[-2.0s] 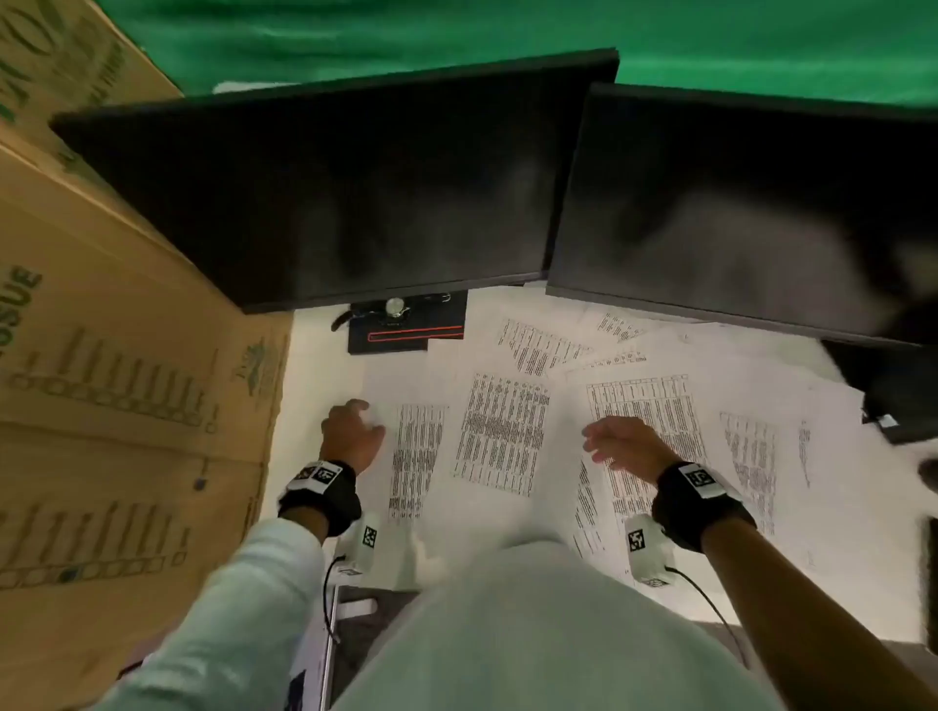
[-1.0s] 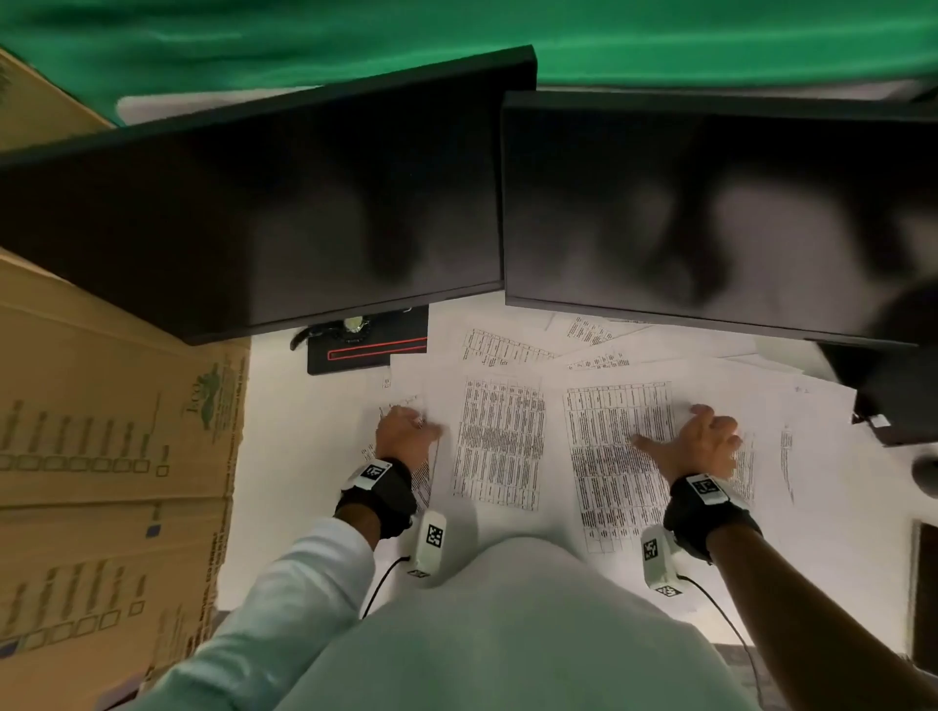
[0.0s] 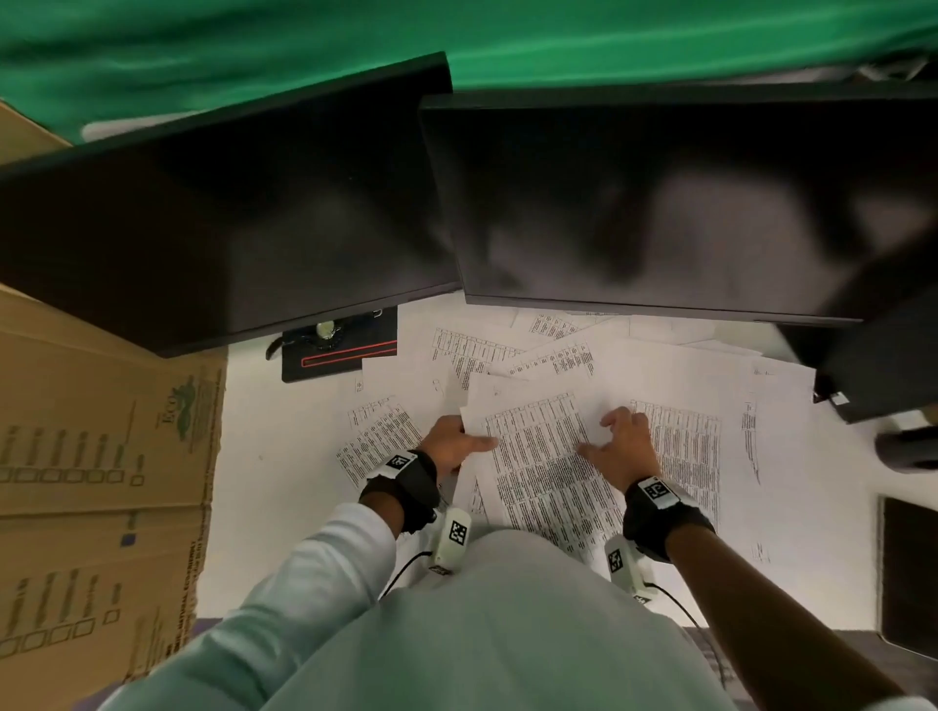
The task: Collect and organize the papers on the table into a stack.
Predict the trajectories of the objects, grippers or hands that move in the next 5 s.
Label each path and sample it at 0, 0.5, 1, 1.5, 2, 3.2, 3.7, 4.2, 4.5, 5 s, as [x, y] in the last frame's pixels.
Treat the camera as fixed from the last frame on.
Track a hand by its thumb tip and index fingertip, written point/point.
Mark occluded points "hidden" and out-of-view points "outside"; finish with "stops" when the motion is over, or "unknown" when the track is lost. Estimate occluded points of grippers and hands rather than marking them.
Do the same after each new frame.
stack of printed papers: [539, 462] [502, 429] [496, 443] [508, 437] [533, 463] [394, 442] [411, 452] [419, 460] [436, 451] [482, 469]
few printed sheets: hidden hidden hidden hidden hidden [607, 411] [525, 463] [615, 423] [596, 454] [592, 413]
left hand: [498, 443]/[493, 427] [451, 410]/[433, 412] [434, 410]/[414, 406] [472, 385]/[464, 381] [506, 420]/[502, 402] [329, 407]/[314, 401] [358, 415]/[345, 408] [362, 419]/[352, 409] [385, 404]/[372, 394] [443, 421]/[440, 408]
right hand: [575, 448]/[601, 427] [617, 393]/[640, 357] [626, 390]/[634, 333] [627, 357]/[620, 360] [527, 366]/[530, 360] [639, 359]/[634, 359] [518, 415]/[519, 395] [642, 347]/[632, 338] [608, 372]/[595, 356] [624, 346]/[615, 335]

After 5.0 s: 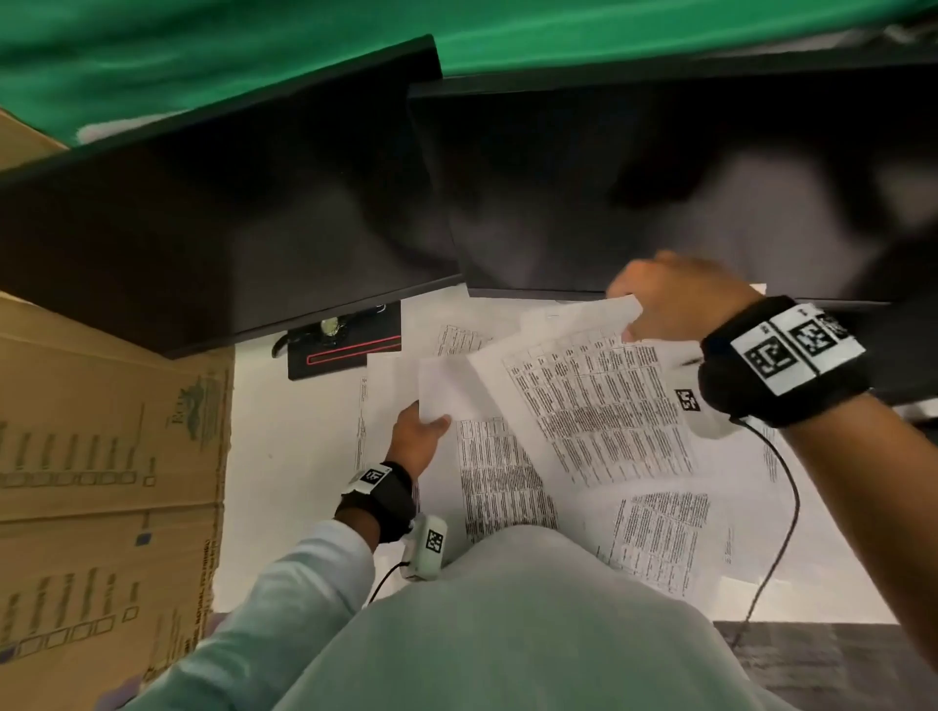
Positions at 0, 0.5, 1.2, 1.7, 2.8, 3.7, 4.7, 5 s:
stack of printed papers: [491, 462] [516, 460] [484, 452] [494, 457] [413, 468] [411, 475] [487, 432] [464, 426]
few printed sheets: [598, 408] [522, 464] [585, 406] [497, 461] hidden hidden hidden hidden
printed sheet: hidden hidden hidden [663, 452] [663, 452] [663, 452] [663, 452] [633, 477]
left hand: [448, 416]/[446, 403] [477, 423]/[472, 407] [448, 431]/[451, 411] [471, 432]/[461, 424] [364, 448]/[349, 445] [366, 454]/[356, 458] [463, 418]/[456, 401] [431, 417]/[423, 399]
right hand: [631, 338]/[621, 327] [548, 392]/[520, 371] [629, 327]/[606, 319] [533, 387]/[523, 370] [541, 455]/[543, 400] [502, 449]/[508, 379] [533, 425]/[540, 405] [675, 433]/[694, 412]

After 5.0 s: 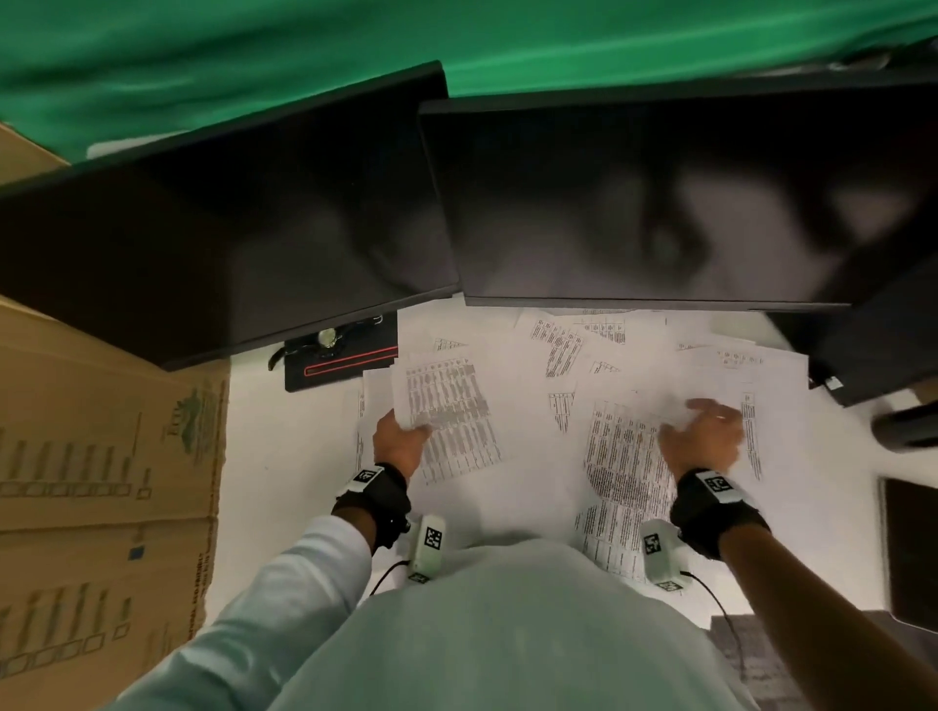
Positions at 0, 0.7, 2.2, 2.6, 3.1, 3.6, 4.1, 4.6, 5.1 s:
stack of printed papers: [462, 432] [445, 438] [482, 459] [485, 454] [483, 453] [479, 450] [500, 447] [381, 454] [368, 480]
printed sheet: [627, 476] [595, 472] hidden hidden hidden hidden hidden hidden hidden
printed sheet: hidden hidden [616, 436] [605, 438] [599, 437] [554, 339] [505, 440] hidden hidden
left hand: [429, 424]/[420, 407] [400, 441]/[392, 426] [438, 439]/[434, 428] [443, 455]/[435, 434] [440, 456]/[433, 436] [434, 443]/[428, 434] [407, 407]/[438, 417] [330, 447]/[326, 434] [323, 464]/[316, 453]
right hand: [665, 432]/[681, 411] [627, 442]/[655, 418] [638, 421]/[662, 399] [645, 427]/[709, 399] [622, 437]/[677, 416] [622, 364]/[616, 328] [559, 423]/[563, 390] [553, 433]/[574, 403] [478, 457]/[541, 413]

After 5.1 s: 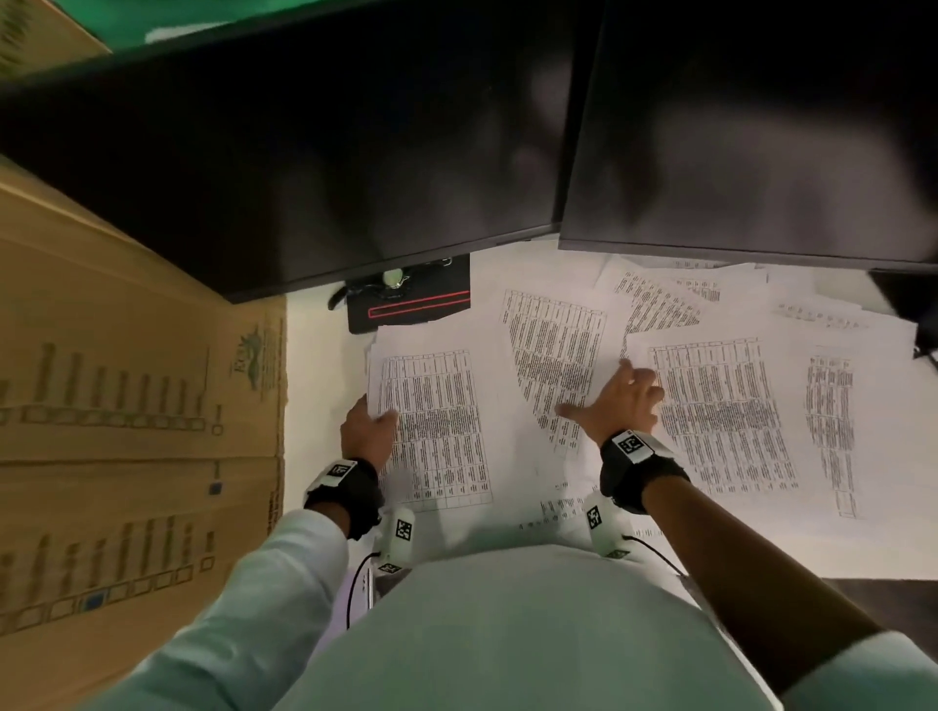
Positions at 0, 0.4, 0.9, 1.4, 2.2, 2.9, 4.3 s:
bunch of printed sheets: [554, 367] [554, 369] [545, 373] [535, 376] [535, 393] [646, 306] [647, 293]
right hand: [557, 411]/[624, 370] [554, 410]/[627, 379] [569, 421]/[607, 386] [562, 414]/[598, 377] [535, 409]/[571, 369] [689, 342]/[693, 294] [692, 346]/[703, 301]

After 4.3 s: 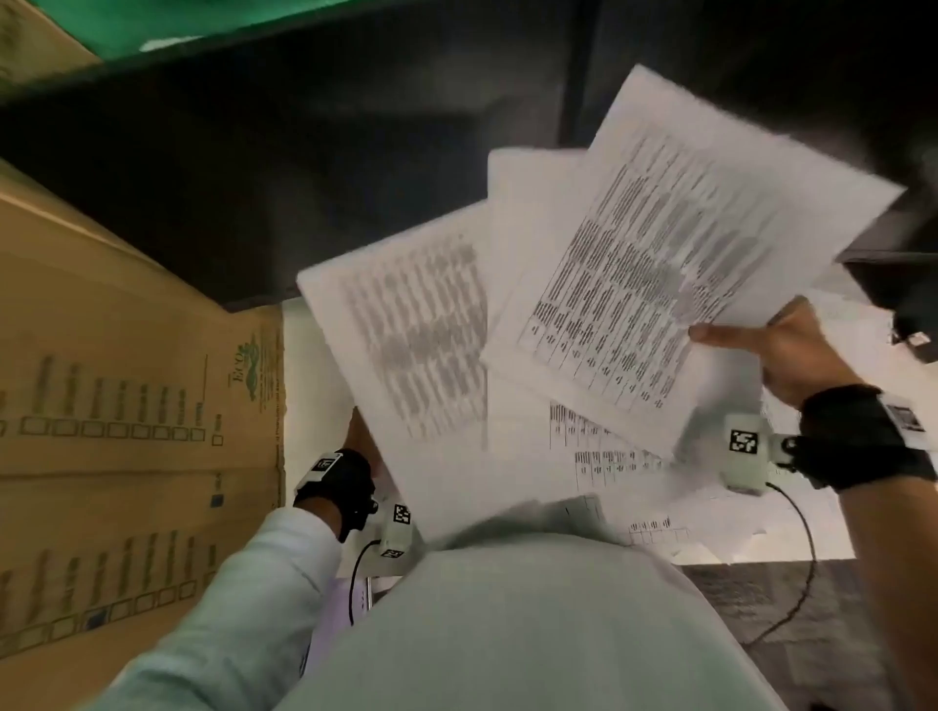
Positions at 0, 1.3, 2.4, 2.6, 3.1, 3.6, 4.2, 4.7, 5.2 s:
stack of printed papers: hidden [425, 418] [407, 450] [410, 429] [487, 419] [485, 429] [526, 410] [534, 422] [538, 421]
bunch of printed sheets: [645, 286] [555, 379] [521, 353] [510, 392] [500, 394] hidden hidden hidden hidden
bunch of printed sheets: [716, 387] [716, 387] [716, 387] [716, 387] [716, 387] [716, 387] [831, 446] outside outside
left hand: [392, 412]/[395, 416] [419, 426]/[414, 411] [420, 431]/[424, 419] [412, 397]/[417, 406] [435, 450]/[437, 430] [438, 419]/[438, 412] [475, 402]/[465, 385] [492, 432]/[474, 422] [495, 431]/[479, 420]
right hand: [691, 335]/[699, 291] [635, 381]/[651, 362] [593, 370]/[591, 342] [562, 405]/[569, 385] [568, 386]/[566, 384] [541, 425]/[528, 393] [731, 436]/[798, 402] [764, 402]/[787, 381] [711, 372]/[720, 364]

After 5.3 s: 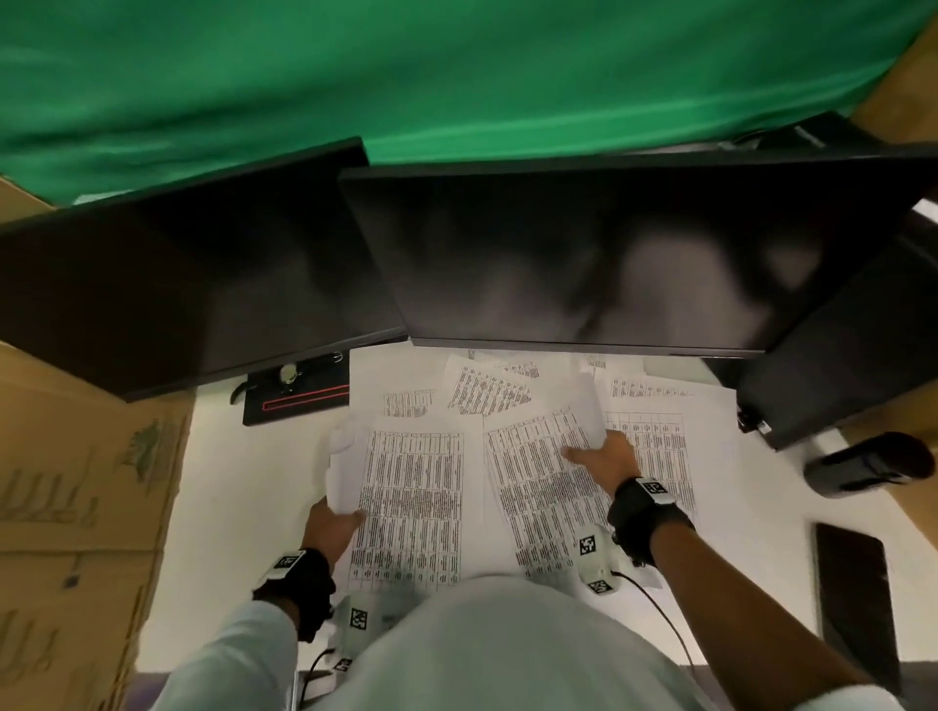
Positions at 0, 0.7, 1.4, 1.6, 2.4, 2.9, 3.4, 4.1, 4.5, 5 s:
stack of printed papers: [410, 503] [416, 491] [398, 481] [403, 501] [429, 509] stops
bunch of printed sheets: [545, 487] [531, 413] [364, 504] [408, 495] hidden hidden hidden hidden hidden hidden
bunch of printed sheets: [660, 457] [660, 457] [660, 457] [660, 457] [660, 457] [635, 496] [636, 495] [614, 501] [591, 506] [581, 505]
left hand: [363, 514]/[353, 502] [368, 497]/[357, 488] [382, 490]/[379, 491] [387, 514]/[381, 499] [385, 476]/[378, 476] [388, 480]/[376, 479] [388, 481]/[373, 481] [388, 482]/[368, 484] [388, 482]/[376, 485] [387, 483]/[378, 482]
right hand: [559, 453]/[580, 448] [627, 357]/[631, 333] [499, 478]/[511, 442] [540, 468]/[555, 451] [619, 453]/[625, 446] [670, 529]/[740, 496] [676, 494]/[739, 449] [673, 480]/[695, 435] [609, 474]/[634, 442] [597, 468]/[614, 444]

